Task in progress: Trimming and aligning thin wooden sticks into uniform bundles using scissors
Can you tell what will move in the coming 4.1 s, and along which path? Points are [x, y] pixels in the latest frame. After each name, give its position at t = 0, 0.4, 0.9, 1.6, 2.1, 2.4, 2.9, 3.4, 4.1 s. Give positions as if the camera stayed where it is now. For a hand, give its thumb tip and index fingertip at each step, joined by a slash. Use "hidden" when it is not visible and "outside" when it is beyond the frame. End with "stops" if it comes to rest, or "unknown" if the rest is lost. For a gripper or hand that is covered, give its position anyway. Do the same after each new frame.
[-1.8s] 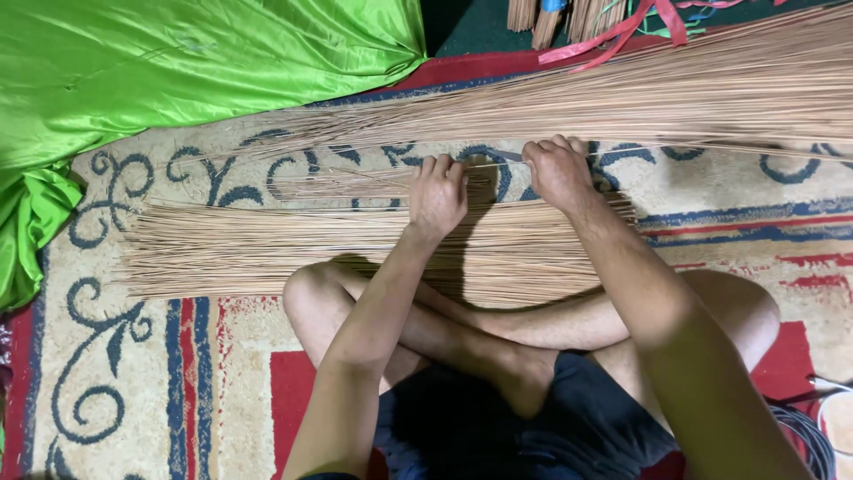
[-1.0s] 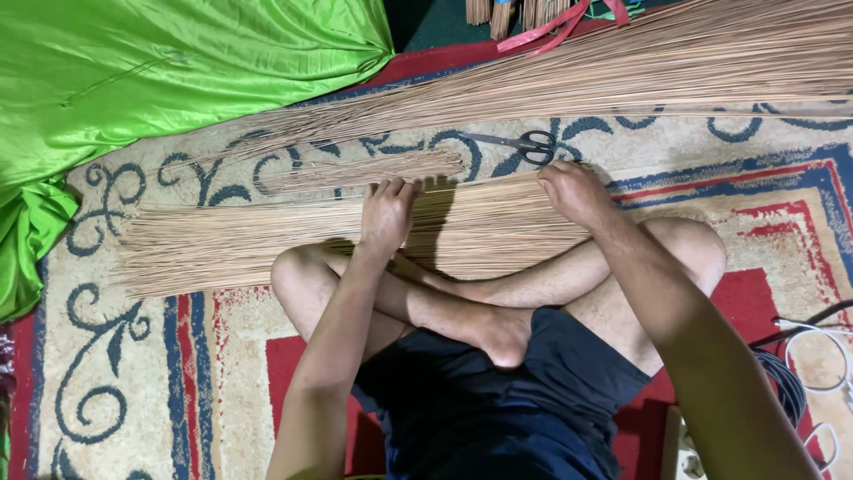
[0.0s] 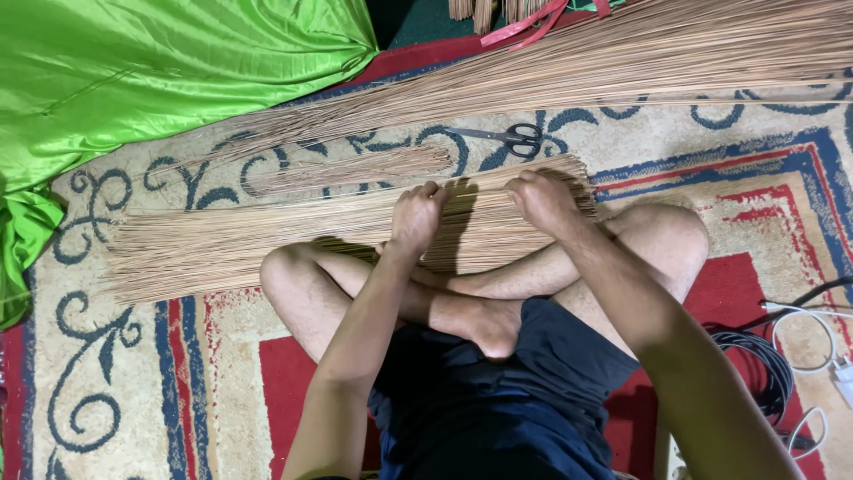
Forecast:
thin wooden sticks: [363, 205] [359, 207] [359, 207] [346, 201] [344, 203] [345, 203] [345, 204] [347, 202] [377, 195]
left hand: [445, 201]/[446, 203] [464, 197]/[468, 197] [463, 201]/[468, 199] [431, 179]/[437, 179] [430, 184]/[432, 188] [429, 183]/[432, 188] [435, 184]/[438, 191] [437, 184]/[437, 192] [462, 200]/[462, 205]
right hand: [511, 197]/[509, 196] [588, 181]/[581, 178] [591, 191]/[587, 187] [565, 143]/[571, 132] [571, 149]/[584, 134] [572, 150]/[580, 137] [569, 153]/[586, 137] [570, 153]/[586, 138] [488, 203]/[484, 203]

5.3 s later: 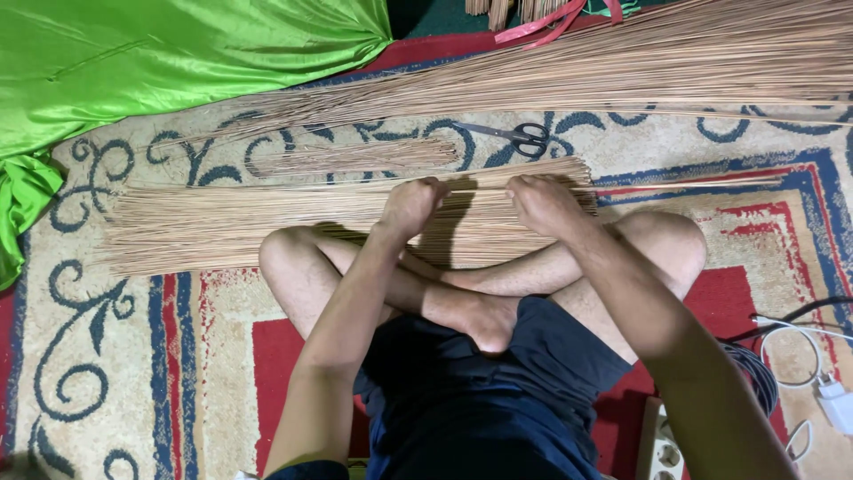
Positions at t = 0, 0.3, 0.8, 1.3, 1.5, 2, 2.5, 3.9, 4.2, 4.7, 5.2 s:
black-handled scissors: [509, 135] [509, 135] [509, 135] [509, 135] [509, 135] [509, 135] [509, 135] [499, 131] [471, 131] [437, 137] [439, 139]
thin wooden sticks: [526, 189] [554, 193] [581, 206] [596, 199] [617, 202] [632, 199] [620, 205] [579, 188] [580, 190] stops
left hand: [438, 208]/[435, 207] [442, 207]/[442, 204] [461, 213]/[460, 206] [448, 212]/[451, 203] [463, 213]/[462, 209] [441, 211]/[441, 210] [440, 213]/[436, 205] [426, 171]/[418, 155] [431, 171]/[424, 154] [438, 172]/[434, 155] [441, 172]/[437, 155]
right hand: [515, 201]/[511, 196] [511, 204]/[505, 201] [485, 206]/[483, 204] [522, 207]/[516, 203] [489, 205]/[485, 204] [521, 208]/[516, 210] [472, 196]/[472, 202] [520, 148]/[524, 134] [488, 153]/[503, 137] [460, 149]/[474, 139] [462, 150]/[475, 135]

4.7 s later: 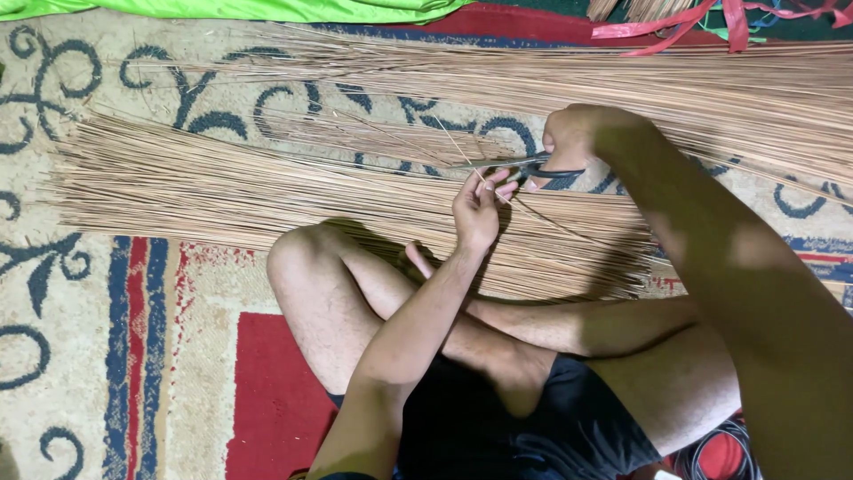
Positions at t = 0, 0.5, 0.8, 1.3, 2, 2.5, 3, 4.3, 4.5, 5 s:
black-handled scissors: [516, 163] [515, 162] [510, 162] [506, 166] [501, 164] [558, 137] [572, 149] stops
thin wooden sticks: [648, 256] [647, 260] [646, 264] [640, 261] [636, 261] [637, 250] [637, 252] [630, 249] [629, 247] [558, 235]
left hand: [488, 184]/[488, 163] [490, 184]/[490, 163] [486, 185]/[487, 166] [484, 186]/[486, 173] [484, 185]/[488, 171] [481, 181]/[485, 172] [470, 188]/[473, 174] [482, 221]/[476, 214] [454, 217]/[454, 209] [473, 230]/[478, 224]
right hand: [540, 185]/[553, 170] [538, 181]/[553, 163] [529, 187]/[547, 162] [521, 189]/[539, 160] [517, 180]/[529, 158] [585, 160]/[583, 157] [599, 170]/[598, 158] [566, 245]/[560, 240] [587, 243]/[588, 242] [563, 247]/[561, 244]

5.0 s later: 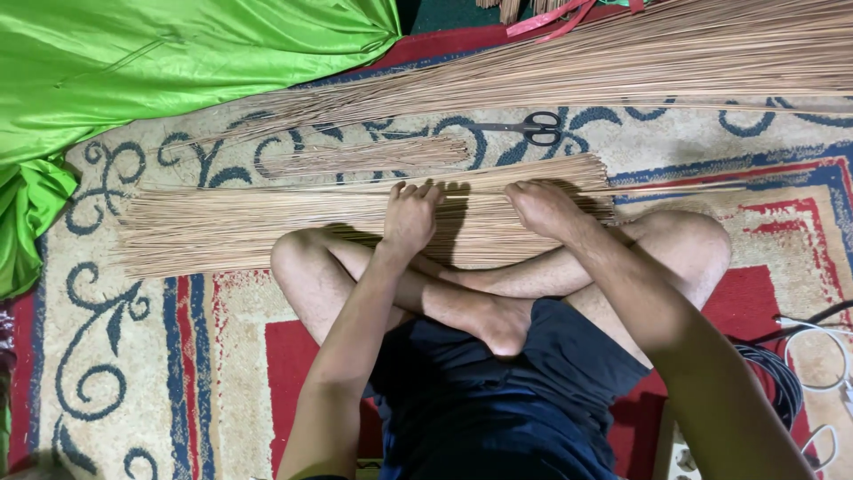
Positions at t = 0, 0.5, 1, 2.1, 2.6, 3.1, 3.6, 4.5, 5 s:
thin wooden sticks: [507, 195] [464, 202] [409, 208] [383, 206] hidden hidden hidden hidden hidden
left hand: [431, 206]/[435, 201] [460, 210]/[465, 204] [433, 218]/[431, 205] [433, 210]/[435, 210] [440, 206]/[435, 204] [442, 208]/[436, 204] [404, 163]/[400, 149] [384, 123]/[382, 110] [377, 100]/[380, 95]
right hand: [515, 205]/[514, 203] [493, 208]/[490, 203] [515, 206]/[510, 202] [520, 200]/[519, 195] [521, 201]/[522, 193] [522, 203]/[522, 194] [493, 186]/[490, 174] [444, 136]/[442, 125] [437, 138]/[438, 125]

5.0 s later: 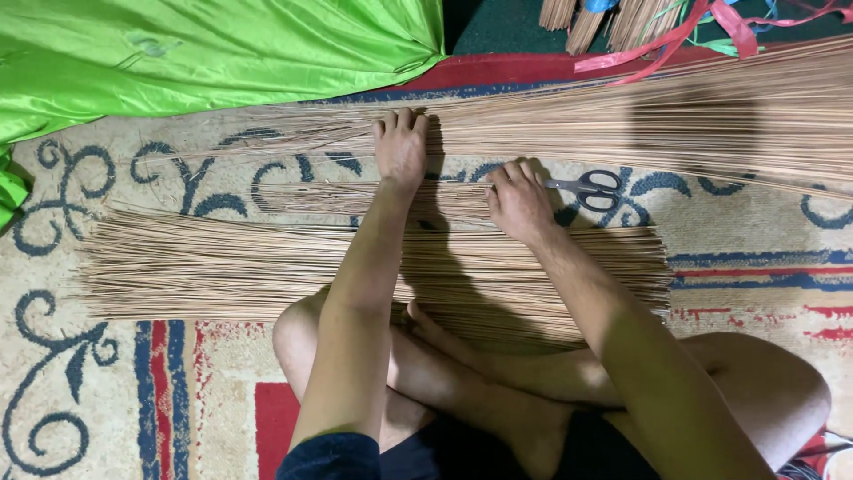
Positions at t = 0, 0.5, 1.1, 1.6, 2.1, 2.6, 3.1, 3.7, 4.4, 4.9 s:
thin wooden sticks: hidden hidden [570, 207] [605, 259] [598, 274] [578, 281] [516, 283] [430, 276] [373, 263] [375, 256]
left hand: [416, 134]/[422, 128] [418, 129]/[419, 127] [462, 223]/[467, 217] [440, 271]/[444, 268] [475, 277]/[475, 277] [502, 277]/[501, 278] [506, 294]/[506, 291] [473, 289]/[470, 283] [514, 262]/[511, 265] [516, 255]/[519, 253]
right hand: [488, 195]/[491, 181] [495, 198]/[496, 182] [499, 228]/[498, 203] [571, 258]/[574, 253] [563, 273]/[564, 272] [537, 280]/[538, 277] [548, 288]/[547, 283] [574, 284]/[575, 279] [674, 272]/[660, 264] [668, 262]/[661, 255]

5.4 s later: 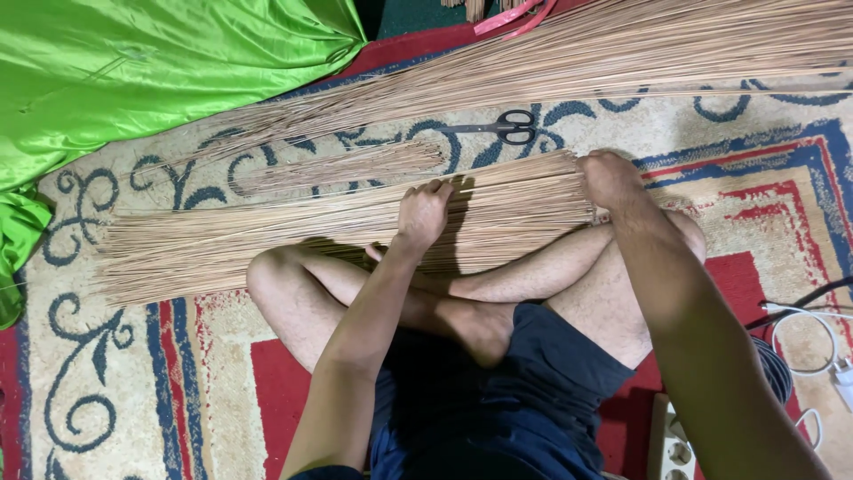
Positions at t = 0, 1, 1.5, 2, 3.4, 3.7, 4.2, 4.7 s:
thin wooden sticks: [323, 217] [318, 215] [316, 209] [309, 208] [305, 217] [336, 212] [358, 196] [385, 195]
left hand: [446, 196]/[449, 195] [442, 201]/[446, 197] [439, 191]/[439, 191] [425, 180]/[426, 179] [430, 184]/[433, 186] [450, 193]/[449, 194] [428, 204]/[432, 200] [444, 199]/[447, 197]
right hand: [583, 178]/[580, 178] [579, 180]/[577, 177] [579, 183]/[577, 171] [573, 144]/[574, 134] [571, 150]/[598, 130] [520, 159]/[516, 139] [510, 198]/[504, 200] [481, 199]/[476, 198]

